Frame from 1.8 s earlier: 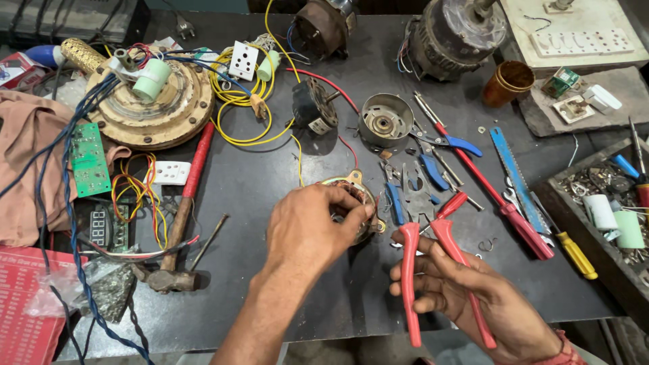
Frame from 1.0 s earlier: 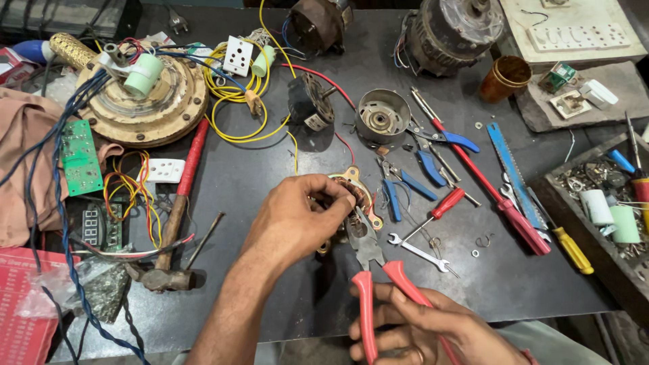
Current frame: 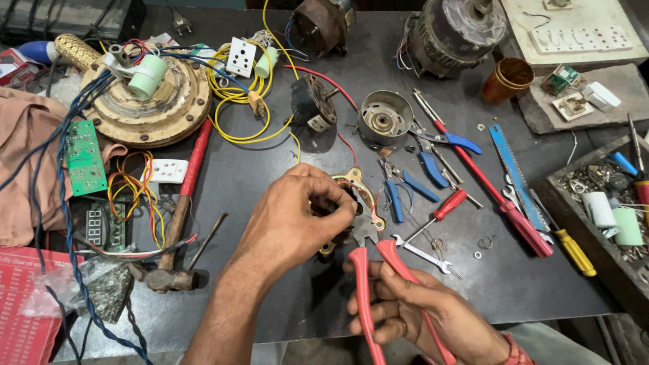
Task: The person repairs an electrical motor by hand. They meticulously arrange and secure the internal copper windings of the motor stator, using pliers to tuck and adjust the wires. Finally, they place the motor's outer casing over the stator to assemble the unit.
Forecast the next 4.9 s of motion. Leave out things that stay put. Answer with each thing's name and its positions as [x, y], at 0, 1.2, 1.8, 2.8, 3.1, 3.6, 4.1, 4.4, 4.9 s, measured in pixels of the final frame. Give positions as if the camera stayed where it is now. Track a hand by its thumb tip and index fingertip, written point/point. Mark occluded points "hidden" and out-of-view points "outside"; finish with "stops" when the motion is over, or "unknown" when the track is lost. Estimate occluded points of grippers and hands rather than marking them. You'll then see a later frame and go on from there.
red-handled combination pliers: [373, 255] [369, 261] [369, 261] [371, 261] [373, 260] [376, 259] [375, 269] [376, 269] [385, 260]
left hand: [350, 210]/[344, 205] [340, 204]/[340, 193] [347, 222]/[348, 202] [350, 215]/[347, 209] [350, 213]/[346, 208] [347, 237]/[337, 165] [341, 227]/[345, 174] [346, 225]/[345, 176] [349, 228]/[349, 207]
right hand: [391, 272]/[349, 268] [372, 273]/[344, 272] [376, 278]/[345, 273] [378, 276]/[346, 271] [380, 271]/[348, 269] [367, 291]/[367, 297] [363, 321]/[364, 316] [366, 323]/[366, 320] [388, 292]/[374, 305]

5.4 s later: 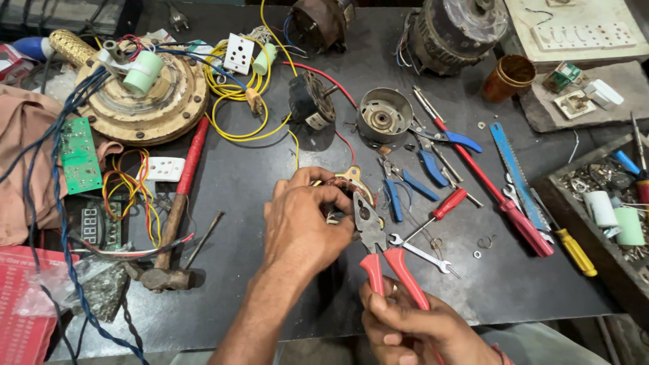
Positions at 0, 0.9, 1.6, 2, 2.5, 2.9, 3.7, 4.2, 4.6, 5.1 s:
red-handled combination pliers: [383, 263] [374, 264] [365, 268] [366, 267] [399, 266] [451, 215] [461, 203] [470, 197] stops
left hand: [351, 222]/[348, 214] [346, 222]/[350, 205] [342, 224]/[350, 203] [342, 222]/[349, 206] [365, 227]/[358, 208] [355, 186]/[345, 179] [328, 226]/[334, 206] [338, 231]/[341, 213] [366, 239]/[352, 213] [355, 244]/[346, 190]
right hand: [377, 302]/[370, 309] [355, 314]/[363, 313] [351, 299]/[319, 311] [353, 297]/[338, 320] [370, 318]/[379, 346] [436, 233]/[439, 228] [443, 218]/[448, 202] [367, 209]/[363, 201] [376, 199]/[371, 194] [399, 191]/[396, 187]

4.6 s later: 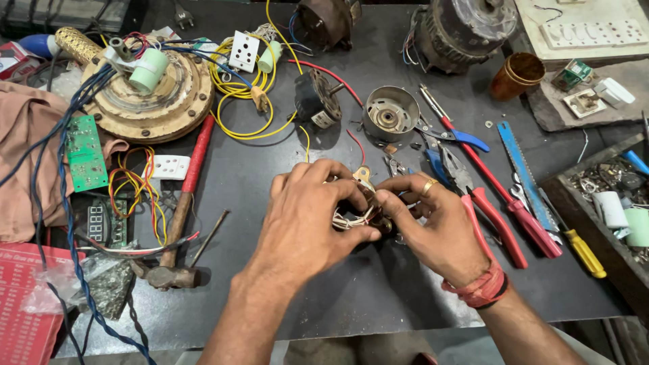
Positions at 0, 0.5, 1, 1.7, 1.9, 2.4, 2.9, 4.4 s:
left hand: [372, 239]/[358, 213] [360, 244]/[352, 189] [357, 238]/[344, 155] [361, 246]/[327, 143] [316, 174]/[299, 159] [323, 186]/[301, 184] [315, 190]/[297, 164] [293, 167]/[291, 157]
right hand: [382, 199]/[377, 194] [405, 191]/[401, 187] [387, 200]/[385, 211] [389, 200]/[394, 171] [387, 196]/[388, 169] [393, 188]/[390, 175] [399, 189]/[396, 178] [395, 186]/[394, 156]

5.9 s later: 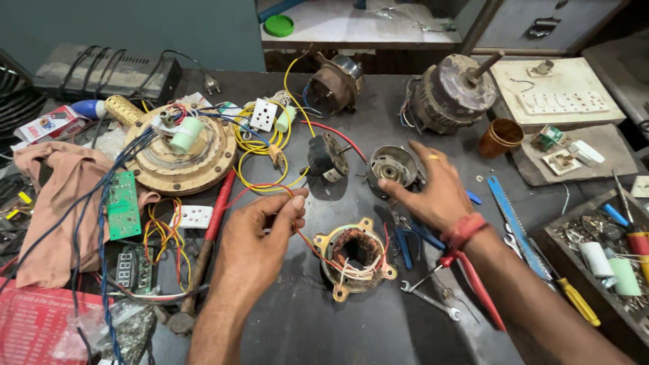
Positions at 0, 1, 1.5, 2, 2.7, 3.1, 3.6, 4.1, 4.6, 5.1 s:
motor stator with copper windings and lead wires: [354, 259] [352, 258] [353, 258] [350, 262] [346, 264] [353, 267] [354, 275] [357, 276] [366, 284] [366, 284]
round grey metal motor casing: [393, 172] [427, 224] [414, 226] [391, 243] [378, 253] [386, 247] [417, 235] [411, 243] [400, 247] [393, 255]
left hand: [298, 207]/[302, 199] [321, 208]/[327, 202] [331, 210]/[338, 193] [306, 223]/[271, 193] [325, 236]/[309, 232] [326, 252]/[311, 252] [327, 250]/[316, 251] [341, 233]/[312, 216] [365, 226]/[350, 208] [379, 249]/[371, 238]
right hand: [383, 187]/[416, 141] [468, 195]/[408, 203] [444, 215]/[402, 195] [377, 276]/[399, 197] [369, 288]/[384, 208] [376, 274]/[400, 197] [454, 217]/[397, 212] [440, 216]/[381, 210] [434, 215]/[383, 213] [435, 214]/[375, 240]

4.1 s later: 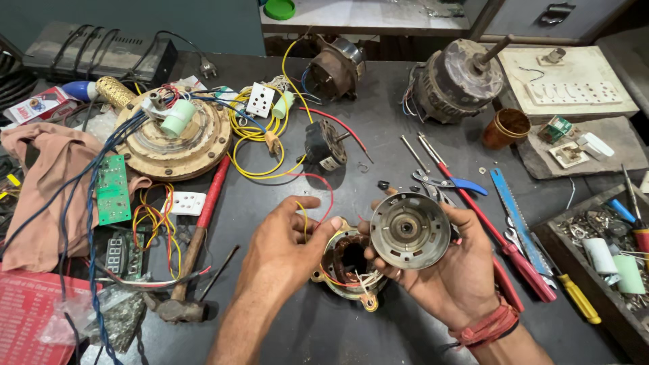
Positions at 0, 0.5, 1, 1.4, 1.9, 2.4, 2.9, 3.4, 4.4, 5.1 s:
round grey metal motor casing: [410, 231] [398, 236] [391, 244] [391, 243] [388, 230] [388, 236] [386, 232] [383, 229] [381, 217] [383, 219]
left hand: [339, 221]/[310, 203] [363, 213]/[349, 195] [377, 237]/[369, 226] [380, 239]/[369, 229] [374, 229]/[362, 216] [377, 233]/[365, 222] [374, 230]/[360, 219] [370, 228]/[357, 216] [368, 219]/[353, 208] [371, 220]/[357, 210]
right hand: [442, 205]/[381, 197] [435, 203]/[382, 200] [436, 202]/[373, 228] [440, 199]/[370, 234] [393, 228]/[389, 213] [390, 231]/[389, 217] [400, 226]/[385, 211] [453, 200]/[418, 188] [429, 201]/[386, 210] [431, 199]/[386, 203]

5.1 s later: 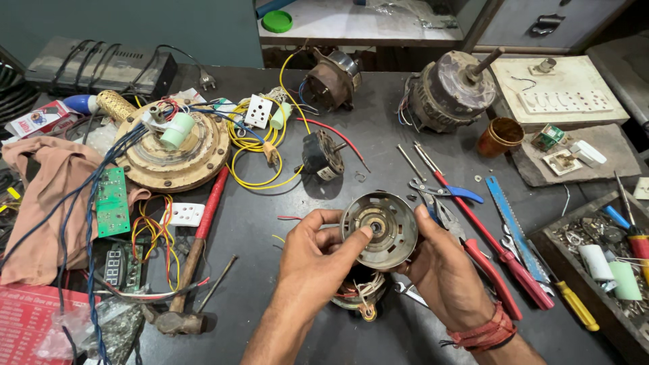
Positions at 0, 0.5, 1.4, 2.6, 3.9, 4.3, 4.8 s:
round grey metal motor casing: [379, 230] [382, 228] [400, 226] [404, 218] [417, 227] [399, 233] [416, 225]
left hand: [367, 232]/[354, 221] [362, 215]/[351, 216] [318, 255]/[284, 247] [333, 234]/[343, 233] [343, 238]/[345, 233] [335, 238]/[335, 232] [347, 262]/[312, 241]
right hand: [426, 209]/[382, 214] [425, 209]/[385, 217] [443, 205]/[402, 203] [452, 208]/[408, 203] [426, 240]/[419, 182] [382, 264]/[414, 186] [433, 217]/[406, 210]

